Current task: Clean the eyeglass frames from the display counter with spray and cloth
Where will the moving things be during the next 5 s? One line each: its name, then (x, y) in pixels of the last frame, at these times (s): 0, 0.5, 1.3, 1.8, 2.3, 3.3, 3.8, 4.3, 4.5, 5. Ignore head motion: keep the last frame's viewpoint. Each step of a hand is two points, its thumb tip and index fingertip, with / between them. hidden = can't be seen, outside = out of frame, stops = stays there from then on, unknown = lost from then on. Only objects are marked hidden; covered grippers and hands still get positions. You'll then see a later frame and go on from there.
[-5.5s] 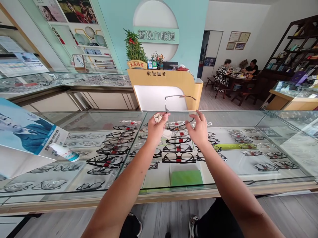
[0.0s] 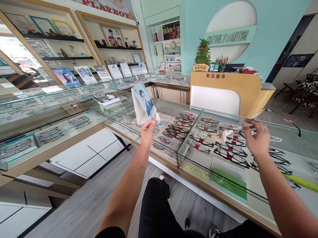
black-framed eyeglasses: (257, 118) (254, 118) (252, 114) (242, 120) (239, 120) (251, 120) (259, 119) stops
small white spray bottle: (158, 120) (158, 119) (216, 111) (221, 117) (226, 119) (208, 109) (158, 116) stops
left hand: (156, 118)/(154, 122) (156, 115)/(152, 117) (214, 97)/(216, 113) (220, 102)/(223, 119) (232, 110)/(225, 124) (213, 106)/(210, 112) (162, 117)/(159, 119) (160, 119)/(153, 116) (172, 118)/(168, 115) (224, 136)/(219, 134)
right hand: (244, 125)/(244, 123) (242, 125)/(243, 123) (250, 118)/(238, 120) (243, 120)/(232, 127) (241, 121)/(229, 129) (255, 117)/(242, 121) (261, 116)/(249, 120) (263, 115)/(249, 120) stops

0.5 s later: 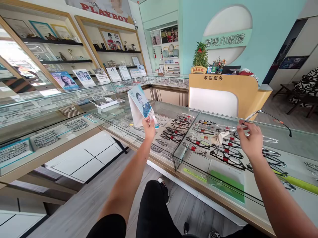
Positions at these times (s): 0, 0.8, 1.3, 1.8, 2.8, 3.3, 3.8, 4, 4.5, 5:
black-framed eyeglasses: (249, 120) (247, 117) (237, 122) (234, 122) (246, 122) (253, 121) stops
small white spray bottle: (155, 122) (211, 114) (217, 119) (222, 121) (204, 112) (155, 119) stops
cream cleaning cloth: (220, 138) (220, 138) (220, 138) (220, 138) (220, 138) (220, 138) (220, 138) (220, 138) (222, 133) (222, 113)
left hand: (153, 117)/(150, 120) (209, 100)/(212, 115) (215, 105)/(219, 122) (227, 113)/(221, 126) (209, 109)/(206, 114) (159, 120)/(156, 121) (157, 122)/(150, 119) (168, 120)/(165, 118) (220, 138)/(215, 136) (223, 99)/(218, 102)
right hand: (238, 127)/(238, 125) (244, 120)/(234, 122) (237, 122)/(227, 129) (235, 124)/(225, 131) (249, 119)/(238, 123) (255, 118)/(244, 122) stops

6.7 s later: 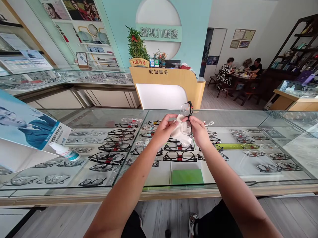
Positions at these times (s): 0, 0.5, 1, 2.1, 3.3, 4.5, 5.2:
left hand: (182, 122)/(178, 118) (181, 123)/(178, 127) (182, 119)/(173, 127) (186, 124)/(184, 125) (191, 131)/(187, 127) (185, 122)/(184, 122) (191, 130)/(189, 126)
right hand: (189, 116)/(183, 124) (195, 114)/(190, 120) (191, 117)/(184, 122) (191, 116)/(184, 122) (189, 118)/(181, 122) (184, 120)/(175, 124) (188, 117)/(182, 121)

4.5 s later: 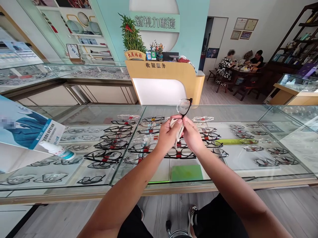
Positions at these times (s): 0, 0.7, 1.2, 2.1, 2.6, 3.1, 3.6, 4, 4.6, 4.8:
black-framed eyeglasses: (183, 114) (185, 111) (183, 113) (184, 112) (182, 113) (183, 112) (183, 114) (183, 114) (175, 120) (175, 120)
cream cleaning cloth: (178, 128) (180, 129) (179, 128) (180, 129) (177, 131) (180, 130) (178, 129) (171, 122) (169, 124) (169, 124)
left hand: (183, 118)/(183, 118) (190, 127)/(188, 122) (186, 120)/(184, 119) (182, 119)/(183, 124) (184, 120)/(182, 126) (192, 129)/(187, 123) (186, 121)/(186, 119) (168, 110)/(171, 113) (169, 107)/(176, 112) (170, 109)/(175, 113)
right hand: (183, 116)/(173, 121) (187, 113)/(181, 118) (183, 116)/(174, 121) (185, 114)/(179, 119) (182, 116)/(174, 121) (185, 114)/(179, 119) (185, 115)/(180, 119) (185, 115)/(182, 119) (175, 125)/(174, 130) (176, 125)/(175, 130)

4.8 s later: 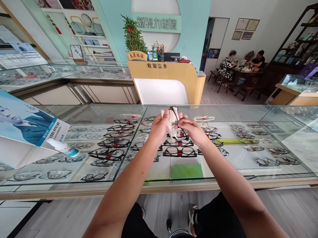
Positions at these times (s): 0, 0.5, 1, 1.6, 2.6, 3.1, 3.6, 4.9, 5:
black-framed eyeglasses: (176, 119) (178, 117) (178, 119) (176, 118) (177, 117) (176, 118) (176, 117) (184, 112) (187, 112)
left hand: (172, 108)/(176, 112) (178, 115)/(179, 111) (180, 118)/(177, 116) (181, 116)/(175, 120) (180, 118)/(175, 116) (172, 111)/(173, 117) (179, 116)/(174, 115) (161, 105)/(167, 110) (161, 105)/(165, 110)
right hand: (177, 124)/(176, 128) (179, 122)/(179, 126) (180, 121)/(178, 125) (176, 123)/(175, 130) (177, 121)/(177, 128) (175, 121)/(176, 128) (175, 121)/(176, 129) (187, 112)/(183, 119) (190, 110)/(187, 116)

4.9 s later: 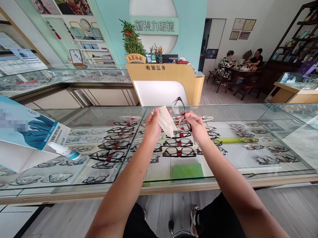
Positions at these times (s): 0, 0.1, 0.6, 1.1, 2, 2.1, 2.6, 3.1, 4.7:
black-framed eyeglasses: (182, 112) (185, 112) (182, 117) (185, 121) (179, 71) (178, 68) (169, 52) hidden (174, 57)
cream cleaning cloth: (166, 121) (166, 122) (164, 119) (168, 123) (146, 86) (145, 87) (137, 86) hidden (136, 84)
left hand: (159, 106)/(165, 111) (160, 106)/(164, 111) (179, 123)/(169, 109) (182, 126)/(175, 110) (174, 83)/(141, 53) (174, 81)/(139, 52) (157, 74)/(133, 59) unknown
right hand: (184, 113)/(182, 120) (188, 110)/(185, 117) (183, 116)/(184, 125) (189, 112)/(187, 122) (200, 105)/(197, 118) (193, 103)/(190, 113) (154, 94)/(153, 109) (154, 108)/(150, 109) (195, 77)/(210, 34)

